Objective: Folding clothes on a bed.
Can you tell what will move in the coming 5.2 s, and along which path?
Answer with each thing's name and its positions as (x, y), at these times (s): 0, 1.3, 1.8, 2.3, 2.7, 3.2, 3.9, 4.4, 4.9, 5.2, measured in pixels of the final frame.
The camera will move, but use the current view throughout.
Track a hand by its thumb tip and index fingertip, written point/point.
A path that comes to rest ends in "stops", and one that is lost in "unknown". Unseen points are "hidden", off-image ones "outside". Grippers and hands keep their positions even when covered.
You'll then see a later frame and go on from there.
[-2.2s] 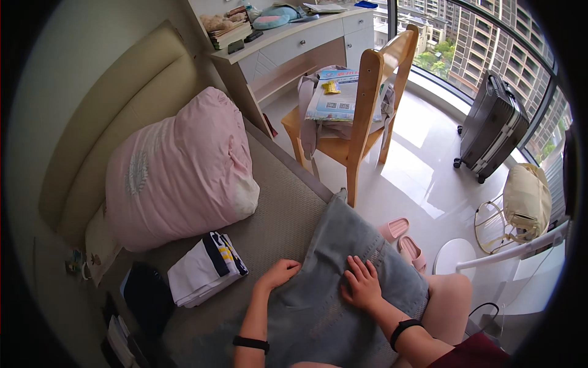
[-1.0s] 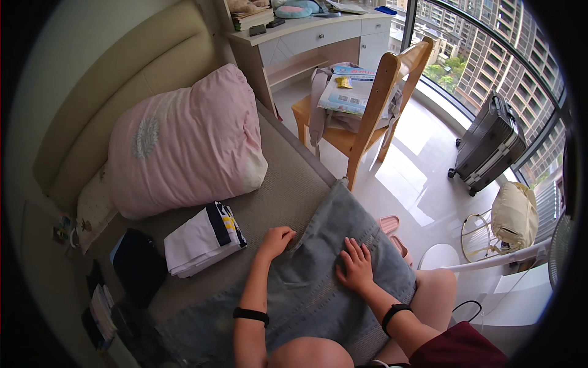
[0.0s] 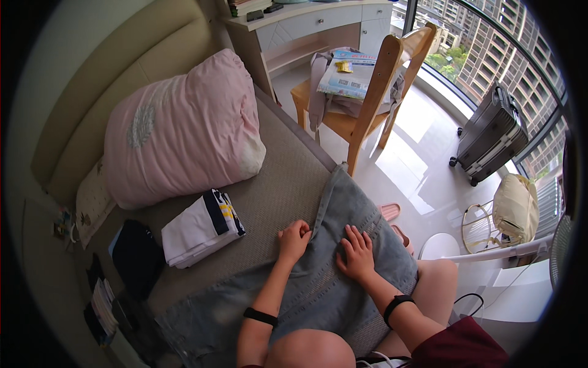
light blue jeans: (294, 294) (294, 293) (289, 288) (290, 291) (292, 291) (294, 292) (278, 294) (270, 301) (274, 301) (270, 303)
left hand: (310, 233)/(307, 230) (312, 236)/(306, 232) (298, 221)/(287, 219) (303, 225)/(296, 218) (312, 232)/(308, 222) (286, 220)/(275, 216) (279, 309)/(274, 288) (264, 313)/(257, 301) (270, 317)/(266, 304) (265, 319)/(260, 307)

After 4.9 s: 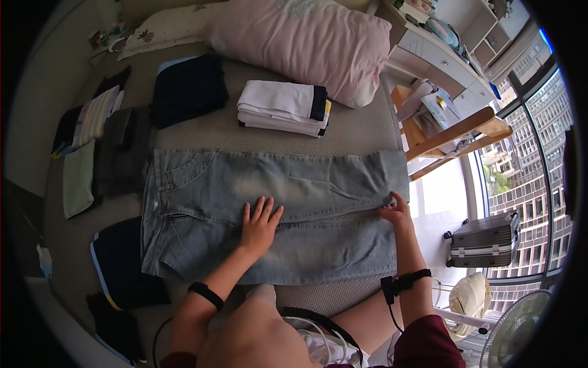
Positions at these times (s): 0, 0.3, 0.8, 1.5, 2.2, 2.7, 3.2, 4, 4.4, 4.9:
left hand: (273, 222)/(280, 208) (266, 221)/(273, 207) (270, 224)/(277, 209) (269, 231)/(278, 217) (272, 218)/(274, 210) (276, 231)/(278, 217) (220, 203)/(254, 196) (256, 175)/(255, 166) (281, 177)/(279, 177) (269, 177)/(275, 174)
right hand: (392, 190)/(382, 192) (386, 194)/(383, 187) (393, 183)/(386, 176) (400, 172)/(391, 165) (402, 167)/(400, 160) (447, 191)/(437, 180) (358, 184)/(351, 164) (346, 238)/(339, 239) (333, 227)/(333, 233) (333, 224)/(320, 218)

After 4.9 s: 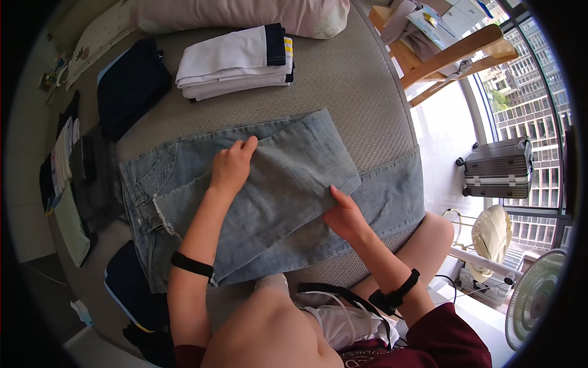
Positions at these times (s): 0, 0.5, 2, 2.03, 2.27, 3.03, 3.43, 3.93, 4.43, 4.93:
light blue jeans: (274, 195) (275, 195) (264, 197) (264, 198) (263, 199) (255, 202) stops
left hand: (244, 149)/(249, 143) (237, 151)/(240, 146) (219, 162)/(208, 171) (218, 162)/(208, 171) (201, 165)/(195, 176) (159, 208)/(160, 211) (146, 204)/(147, 206) (168, 242)/(172, 242) (192, 253)/(194, 257) (185, 251)/(182, 248)
right hand: (333, 187)/(317, 180) (332, 185)/(323, 178) (306, 199)/(300, 194) (306, 198)/(300, 193) (309, 194)/(305, 192) (318, 211)/(311, 209) (309, 205)/(304, 204) (315, 217)/(305, 206) (317, 216)/(311, 213) (314, 204)/(313, 206)

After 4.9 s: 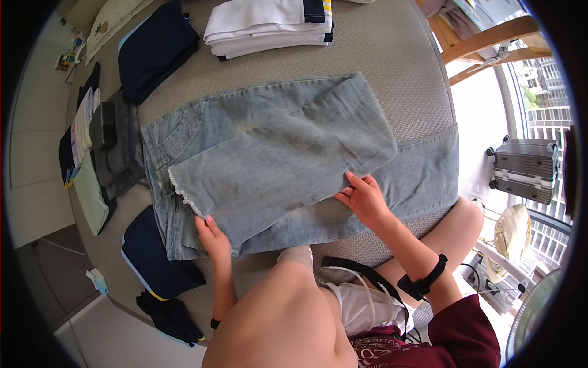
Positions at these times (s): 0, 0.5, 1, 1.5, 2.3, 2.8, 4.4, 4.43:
light blue jeans: (288, 166) (286, 166) (288, 165) (288, 165) (288, 165) (289, 165) (304, 163) (306, 164)
left hand: (207, 216)/(204, 213) (199, 219)/(202, 216) (193, 216)/(195, 215) (184, 216)/(185, 215) (206, 238)/(201, 219) (207, 240)/(207, 227) (196, 210)/(212, 215) (196, 211)/(211, 216)
right hand: (349, 172)/(348, 174) (376, 153)/(362, 158) (397, 144)/(384, 139) (394, 156)/(388, 153) (378, 154)/(363, 158) (386, 151)/(372, 149) (476, 122)/(467, 109) (474, 118)/(466, 107)

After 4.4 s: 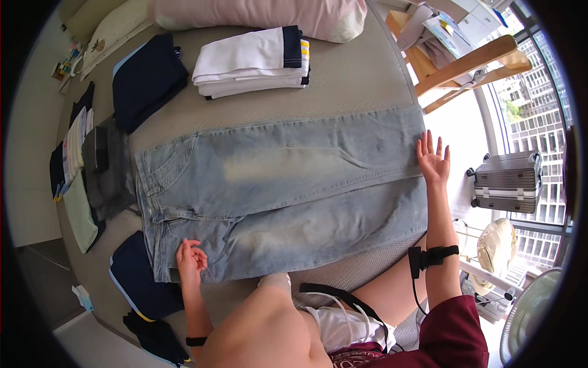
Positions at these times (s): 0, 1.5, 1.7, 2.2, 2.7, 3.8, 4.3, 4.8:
light blue jeans: (285, 197) (295, 182) (292, 181) (297, 191) (289, 192) (286, 186) (287, 184) (291, 174)
left hand: (182, 239)/(196, 244) (215, 260)/(211, 240) (206, 264)/(207, 241) (204, 193)/(205, 181) (214, 148)/(208, 124) (267, 201)/(264, 193) (262, 191)/(259, 188) (245, 179)/(240, 179)
right hand: (447, 146)/(440, 135) (424, 217)/(427, 199) (429, 214)/(426, 210) (440, 164)/(435, 160) (414, 122)/(401, 104) (428, 149)/(427, 141) (431, 148)/(430, 143) (454, 135)/(453, 128)

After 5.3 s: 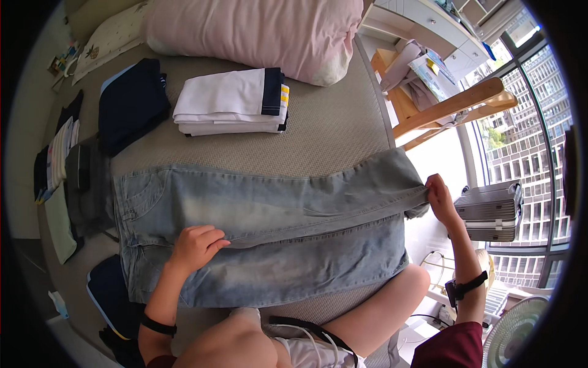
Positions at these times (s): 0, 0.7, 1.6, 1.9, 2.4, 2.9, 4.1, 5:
light blue jeans: (266, 230) (265, 230) (267, 231) (273, 232) (268, 235) (269, 239) (263, 244) (267, 229)
left hand: (229, 244)/(220, 239) (221, 240)/(213, 241) (257, 231)/(260, 221) (256, 231)/(255, 226) (243, 233)/(242, 230) (238, 230)/(239, 233) (238, 248)/(241, 249) unknown
right hand: (428, 194)/(426, 188) (420, 202)/(425, 197) (410, 222)/(408, 220) (420, 215)/(418, 212) (409, 218)/(410, 217) (406, 215)/(406, 215) (405, 213)/(405, 208) (425, 189)/(417, 185)

